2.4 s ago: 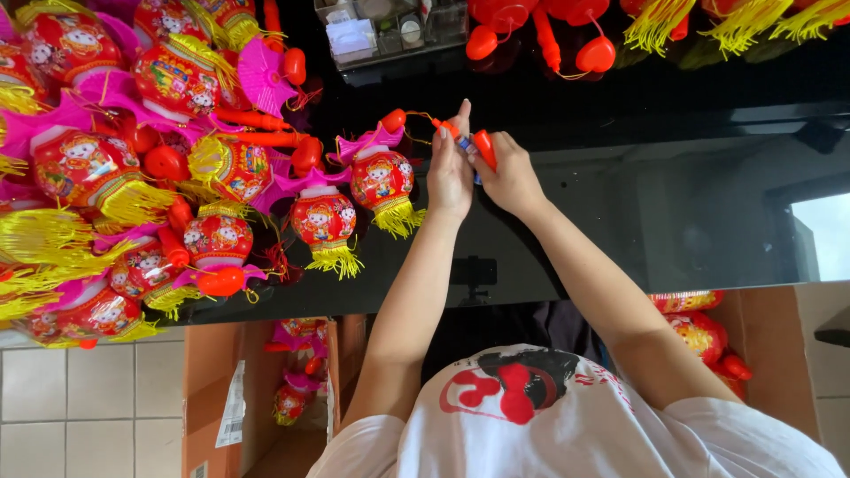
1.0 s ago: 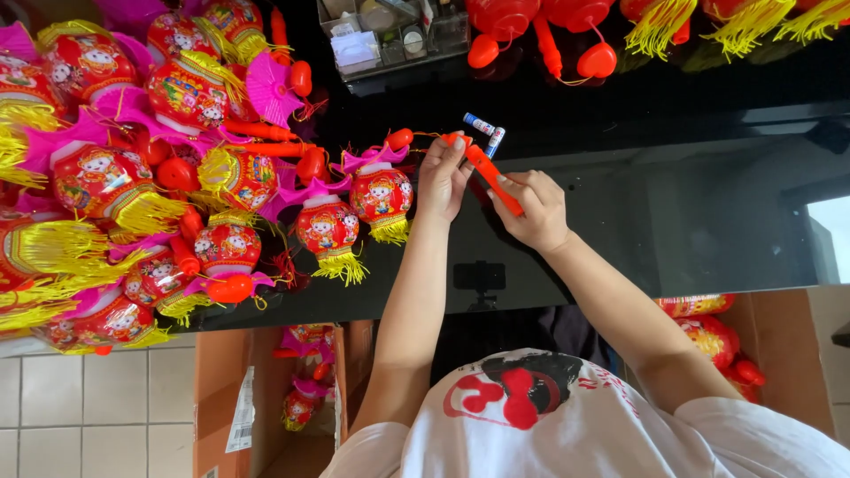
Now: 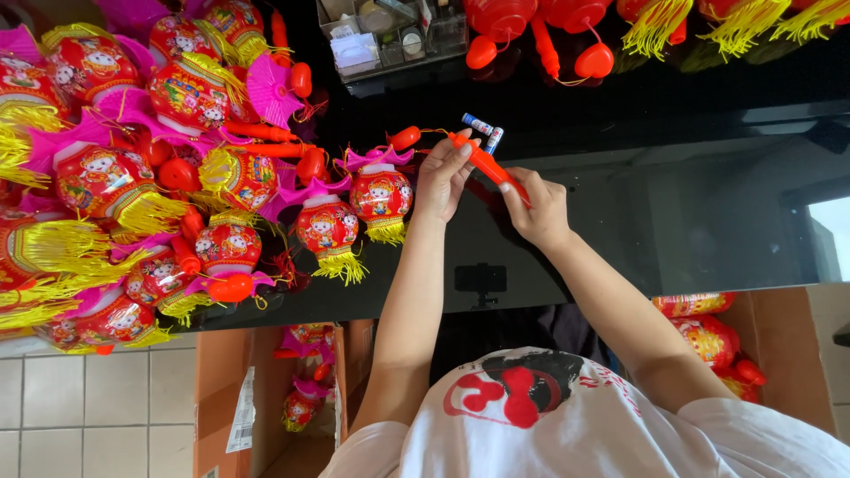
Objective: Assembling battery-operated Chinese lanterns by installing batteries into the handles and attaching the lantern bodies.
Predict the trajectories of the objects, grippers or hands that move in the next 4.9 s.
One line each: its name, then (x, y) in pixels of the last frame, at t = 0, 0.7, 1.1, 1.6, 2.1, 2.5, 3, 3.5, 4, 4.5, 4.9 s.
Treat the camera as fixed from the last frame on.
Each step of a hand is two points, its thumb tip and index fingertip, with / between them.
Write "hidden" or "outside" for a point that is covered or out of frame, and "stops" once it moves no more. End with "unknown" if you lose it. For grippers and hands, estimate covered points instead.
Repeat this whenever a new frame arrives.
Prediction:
red lantern with pink roof and handle: (381, 190) (382, 189) (383, 187) (383, 186) (384, 186) (385, 183) (387, 182) (394, 178) (466, 161) (293, 306) (268, 366)
left hand: (469, 147)/(466, 133) (471, 149)/(473, 127) (484, 155)/(476, 132) (481, 155)/(475, 128) (485, 160)/(479, 134) (486, 161)/(480, 135) (490, 163)/(485, 133) (498, 177)/(500, 160) (486, 221)/(417, 133) (307, 337)/(262, 307) (259, 371)/(260, 374)
right hand: (504, 184)/(508, 175) (505, 174)/(499, 181) (498, 181)/(509, 166) (503, 174)/(503, 173) (504, 173)/(501, 191) (501, 183)/(507, 175) (512, 174)/(500, 176) (515, 179)/(501, 182) (528, 167)/(532, 131) (301, 273)/(290, 267) (287, 357)/(259, 330)

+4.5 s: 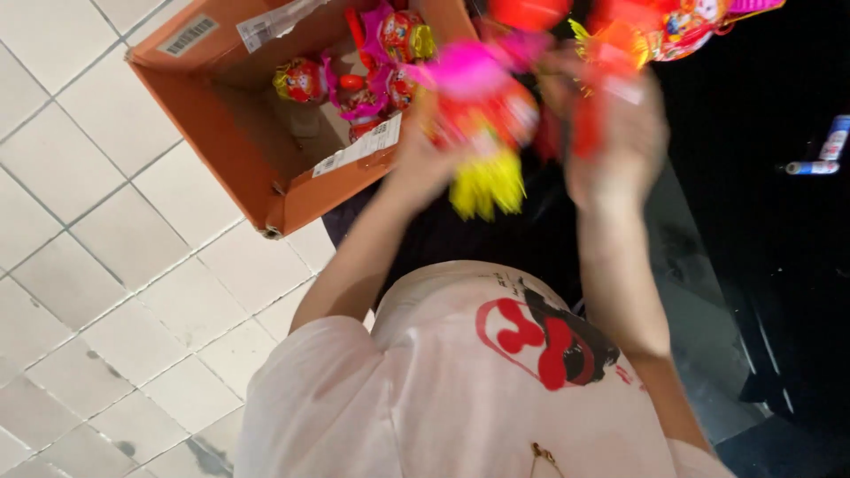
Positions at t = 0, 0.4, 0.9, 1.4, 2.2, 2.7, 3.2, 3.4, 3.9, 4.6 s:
red lantern with pink roof and handle: (481, 109) (329, 139) (350, 176) stops
red lantern with pink roof and handle: (684, 24) (684, 24) (684, 24) (587, 51) outside (799, 141) (795, 136) (796, 141) (777, 163) (765, 157)
left hand: (491, 150)/(462, 80) (334, 137)/(320, 140) (337, 147)/(293, 137) (551, 147)/(525, 101) (763, 179)/(792, 132) (751, 125)/(764, 107) (758, 158)/(813, 99) (740, 173)/(811, 103) (740, 165)/(772, 133) (715, 172)/(760, 117)
right hand: (574, 83)/(567, 68) (357, 148)/(355, 101) (423, 116)/(428, 93) (543, 68)/(626, 27) outside (734, 181)/(843, 141) (730, 188)/(829, 142) (761, 196)/outside (792, 186)/(816, 173) (818, 191)/(811, 184)

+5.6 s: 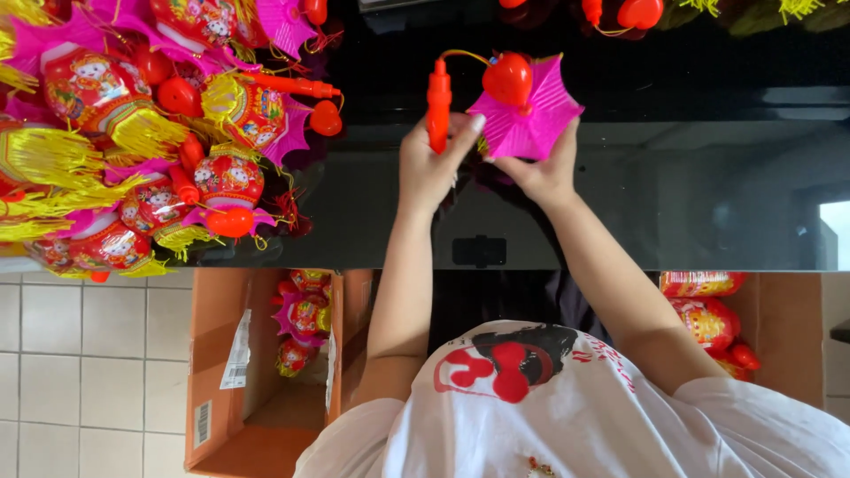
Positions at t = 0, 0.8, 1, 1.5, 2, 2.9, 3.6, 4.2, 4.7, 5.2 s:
red lantern with pink roof and handle: (523, 117) (478, 150) (469, 151) (454, 176) (469, 120) (475, 113) (470, 101) (480, 115) (478, 119) (479, 108)
left hand: (483, 123)/(468, 120) (456, 142)/(455, 130) (444, 141)/(438, 129) (433, 156)/(430, 137) (437, 107)/(431, 103) (441, 94)/(425, 107) (451, 96)/(437, 106) (449, 95)/(422, 118) (451, 97)/(427, 118) (453, 96)/(432, 113)
right hand: (491, 153)/(546, 104) (556, 110)/(546, 117) (567, 106)/(566, 93) (494, 147)/(489, 148) (532, 141)/(534, 116) (527, 119)/(527, 128) (506, 112)/(502, 97) (522, 108)/(517, 120) (498, 109)/(497, 99) (540, 94)/(535, 102)

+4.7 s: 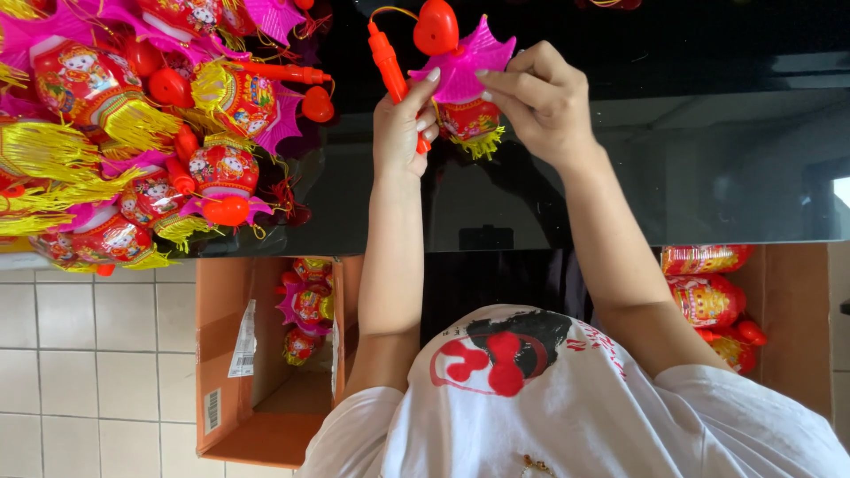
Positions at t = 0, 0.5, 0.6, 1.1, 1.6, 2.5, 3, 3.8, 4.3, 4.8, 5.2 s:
red lantern with pink roof and handle: (465, 96) (465, 84) (460, 84) (465, 59) (509, 74) (443, 61) (441, 40) (483, 67) (469, 50) (436, 35) (416, 30)
left hand: (437, 74)/(414, 97) (438, 72)/(419, 92) (434, 69)/(414, 93) (459, 81)/(444, 85) (444, 89)/(434, 80) (438, 81)/(427, 42) (454, 73)/(419, 25) (420, 63)/(406, 86) (436, 77)/(412, 74) (442, 78)/(400, 80) (423, 65)/(381, 68)
right hand: (485, 83)/(482, 73) (526, 66)/(522, 75) (536, 58)/(529, 68) (490, 72)/(489, 59) (547, 26)/(557, 41) (505, 47)/(492, 51) (448, 106)/(469, 15) (488, 82)/(462, 37) (491, 78)/(458, 45) (463, 82)/(481, 28) (477, 58)/(468, 68)

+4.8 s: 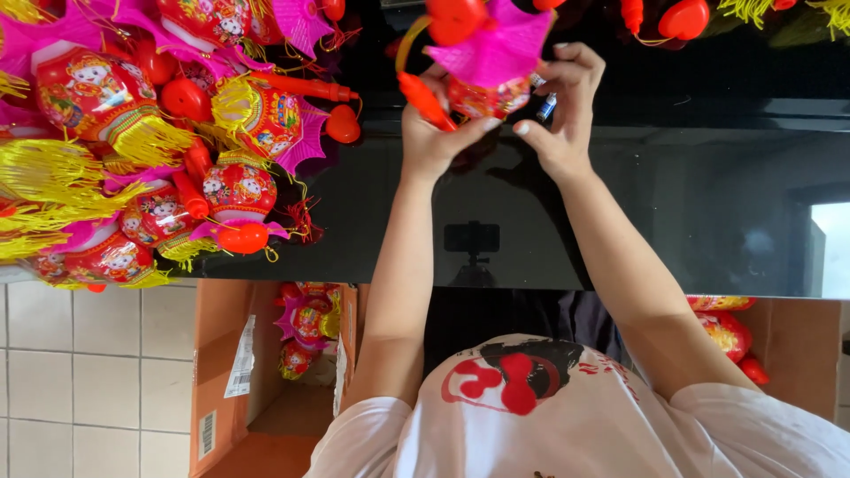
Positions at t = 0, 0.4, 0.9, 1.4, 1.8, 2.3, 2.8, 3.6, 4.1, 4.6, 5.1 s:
red lantern with pink roof and handle: (489, 73) (468, 66) (490, 98) (464, 106) (472, 125) (468, 132) (452, 126) (423, 93) (420, 104) (458, 112) (500, 108)
blue and white battery: (537, 77) (537, 77) (537, 77) (537, 77) (537, 77) (537, 77) (537, 77) (528, 64) (524, 81) (525, 90) (528, 92)
left hand: (490, 118)/(445, 116) (473, 104)/(427, 103) (472, 137)/(441, 106) (431, 139)/(433, 96) (440, 149)/(451, 101) (449, 148)/(472, 111) (452, 127)/(472, 88) (414, 138)/(428, 103) (414, 154)/(420, 123) (519, 124)/(517, 89) (452, 141)/(438, 105)
right hand: (519, 130)/(541, 73) (530, 100)/(517, 108) (536, 103)/(541, 77) (543, 112)/(534, 114) (542, 120)/(529, 127) (529, 111)/(521, 105) (539, 81)/(539, 73) (522, 89)/(538, 52) (525, 92)/(541, 66) (528, 99)/(545, 81) (490, 170)/(537, 86)

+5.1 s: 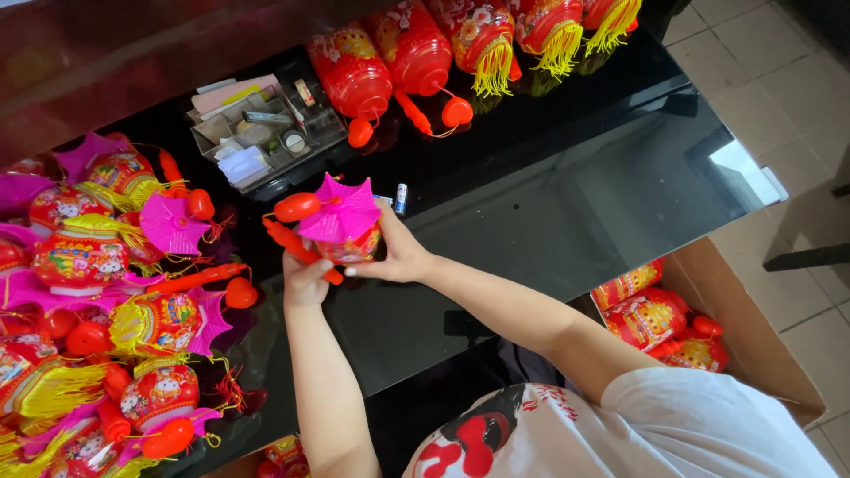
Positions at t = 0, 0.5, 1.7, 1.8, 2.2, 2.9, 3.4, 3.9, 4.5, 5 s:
red lantern with pink roof and handle: (345, 226) (341, 225) (323, 218) (321, 218) (305, 226) (321, 261) (333, 292) (365, 269) (359, 223) (331, 223)
left hand: (330, 263)/(306, 242) (336, 255)/(317, 230) (340, 249)/(301, 251) (343, 249)/(304, 248) (308, 256)/(280, 237) (311, 283)/(300, 253) (326, 297)/(328, 261) (345, 293)/(341, 262) (316, 252)/(299, 257) (334, 250)/(309, 257)
right hand: (349, 276)/(351, 204) (347, 270)/(358, 187) (350, 255)/(364, 226) (348, 246)/(357, 236) (355, 244)/(363, 223) (360, 241)/(361, 241) (356, 266)/(353, 264) (363, 260)/(344, 249) (382, 234)/(368, 180) (342, 268)/(339, 268)

